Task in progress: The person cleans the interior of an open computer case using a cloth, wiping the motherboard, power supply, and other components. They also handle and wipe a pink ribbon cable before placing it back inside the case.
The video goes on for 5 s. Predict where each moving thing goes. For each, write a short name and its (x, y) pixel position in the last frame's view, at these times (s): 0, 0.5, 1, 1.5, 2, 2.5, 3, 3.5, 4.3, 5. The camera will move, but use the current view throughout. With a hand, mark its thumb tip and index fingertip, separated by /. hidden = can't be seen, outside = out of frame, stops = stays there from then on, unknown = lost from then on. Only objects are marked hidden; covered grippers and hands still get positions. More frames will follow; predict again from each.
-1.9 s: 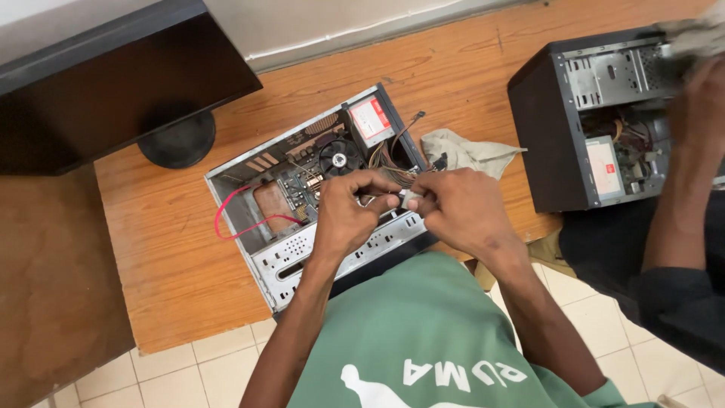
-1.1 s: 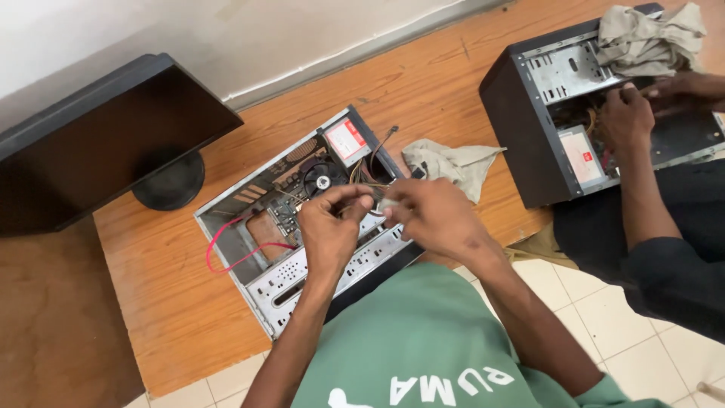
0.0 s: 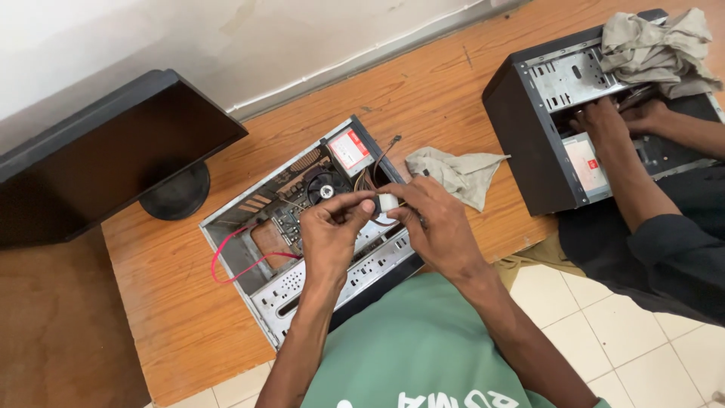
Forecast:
light grey cleaning cloth: (457, 172) (457, 172) (457, 172) (457, 172) (457, 172) (457, 172) (457, 172) (457, 172) (444, 190) (443, 200)
power supply cable bundle with white connector: (379, 194) (378, 196) (380, 199) (381, 199) (363, 199) (384, 207) (376, 201) (367, 224) (365, 211) (368, 219)
left hand: (372, 202)/(371, 192) (369, 203)/(369, 195) (376, 215)/(375, 205) (376, 209)/(374, 202) (343, 218)/(343, 201) (358, 232)/(364, 228) (346, 238)/(354, 228) (339, 233)/(341, 227) (354, 238)/(346, 222) (273, 268)/(278, 263)
right hand: (387, 211)/(382, 187) (389, 215)/(381, 195) (399, 215)/(382, 194) (402, 214)/(380, 194) (373, 222)/(370, 207) (362, 240)/(364, 227) (359, 240)/(356, 231) (412, 200)/(411, 182) (443, 188)/(452, 178) (445, 218)/(449, 208)

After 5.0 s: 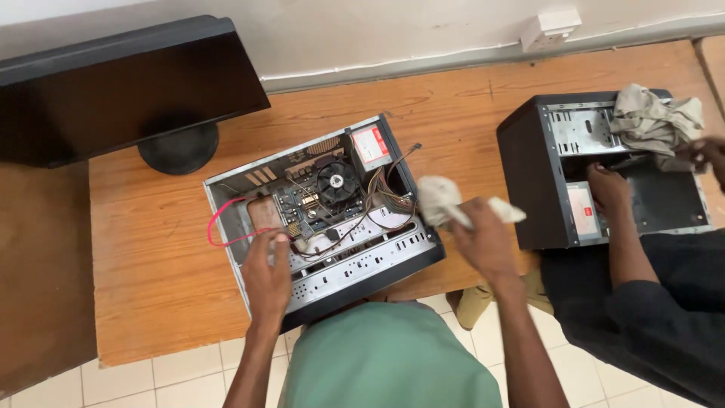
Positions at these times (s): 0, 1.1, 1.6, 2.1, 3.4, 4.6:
light grey cleaning cloth: (451, 204) (349, 252) (414, 228) (329, 262) (398, 230) (303, 240)
left hand: (278, 236)/(280, 234) (273, 268)/(255, 244) (272, 265)/(253, 244) (278, 261)/(258, 242) (283, 265)/(265, 249) (285, 266)/(272, 240)
right hand: (451, 221)/(457, 212) (321, 277)/(315, 260) (391, 235)/(389, 221) (323, 286)/(309, 269) (398, 253)/(383, 233) (334, 253)/(333, 217)

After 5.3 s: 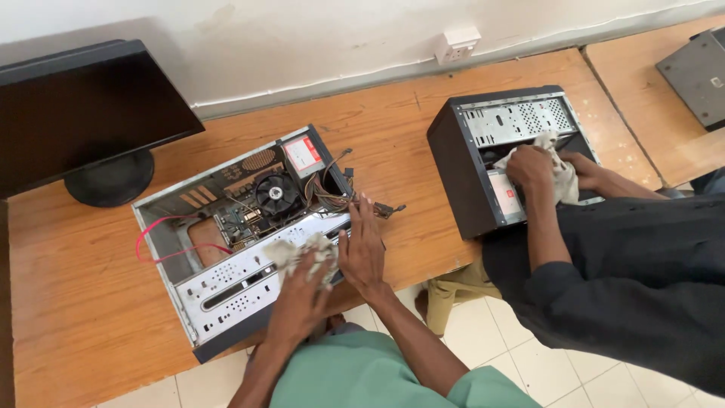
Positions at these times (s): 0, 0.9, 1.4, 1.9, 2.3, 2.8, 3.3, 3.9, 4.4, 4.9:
light grey cleaning cloth: (301, 258) (291, 261) (200, 265) (238, 271) (235, 271) (245, 279) (223, 291) (308, 257) (224, 304) (238, 277)
left hand: (318, 282)/(317, 256) (299, 298)/(310, 269) (209, 307)/(219, 270) (262, 300)/(264, 275) (257, 295)/(262, 277) (263, 315)/(262, 281) (234, 322)/(236, 293) (316, 296)/(326, 264) (228, 333)/(237, 320) (259, 305)/(270, 291)
right hand: (343, 229)/(353, 201) (347, 232)/(353, 207) (348, 234)/(354, 207) (345, 237)/(348, 205) (347, 243)/(349, 215) (352, 250)/(351, 227) stops

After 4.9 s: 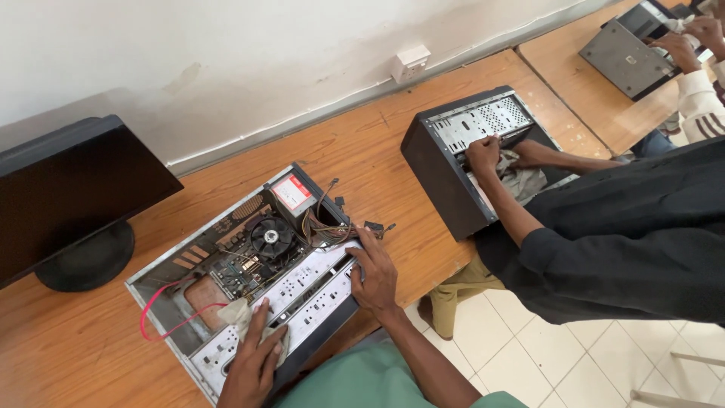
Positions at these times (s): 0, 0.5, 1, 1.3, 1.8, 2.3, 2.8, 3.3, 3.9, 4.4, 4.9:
light grey cleaning cloth: (252, 322) (252, 321) (253, 336) (310, 314) (244, 374) (330, 268) (251, 352) (331, 262) (283, 291) (289, 316) (316, 269)
left hand: (278, 345)/(285, 328) (272, 352)/(286, 327) (214, 316)/(223, 297) (241, 302)/(256, 289) (211, 338)/(207, 316) (213, 341)/(206, 324) (202, 341)/(209, 324) (203, 341)/(213, 324) (219, 338)/(209, 323) (221, 334)/(205, 321) (220, 341)/(208, 324)
right hand: (360, 266)/(351, 252) (358, 265)/(349, 252) (357, 267)/(348, 250) (356, 267)/(345, 252) (259, 374)/(234, 363) (345, 267)/(329, 253) (266, 348)/(233, 342) (347, 273)/(315, 259) (309, 292)/(274, 287) (282, 327)/(257, 315) (335, 272)/(323, 253)

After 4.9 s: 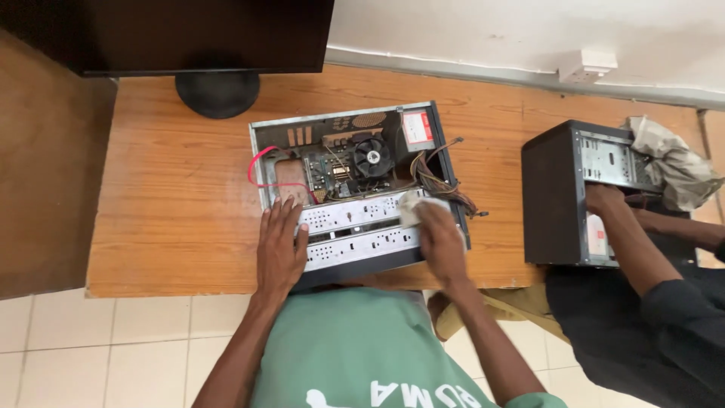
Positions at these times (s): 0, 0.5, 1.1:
light grey cleaning cloth: (419, 212) (376, 235) (364, 235)
right hand: (421, 226)/(422, 203) (378, 236)/(365, 224) (387, 232)/(375, 220)

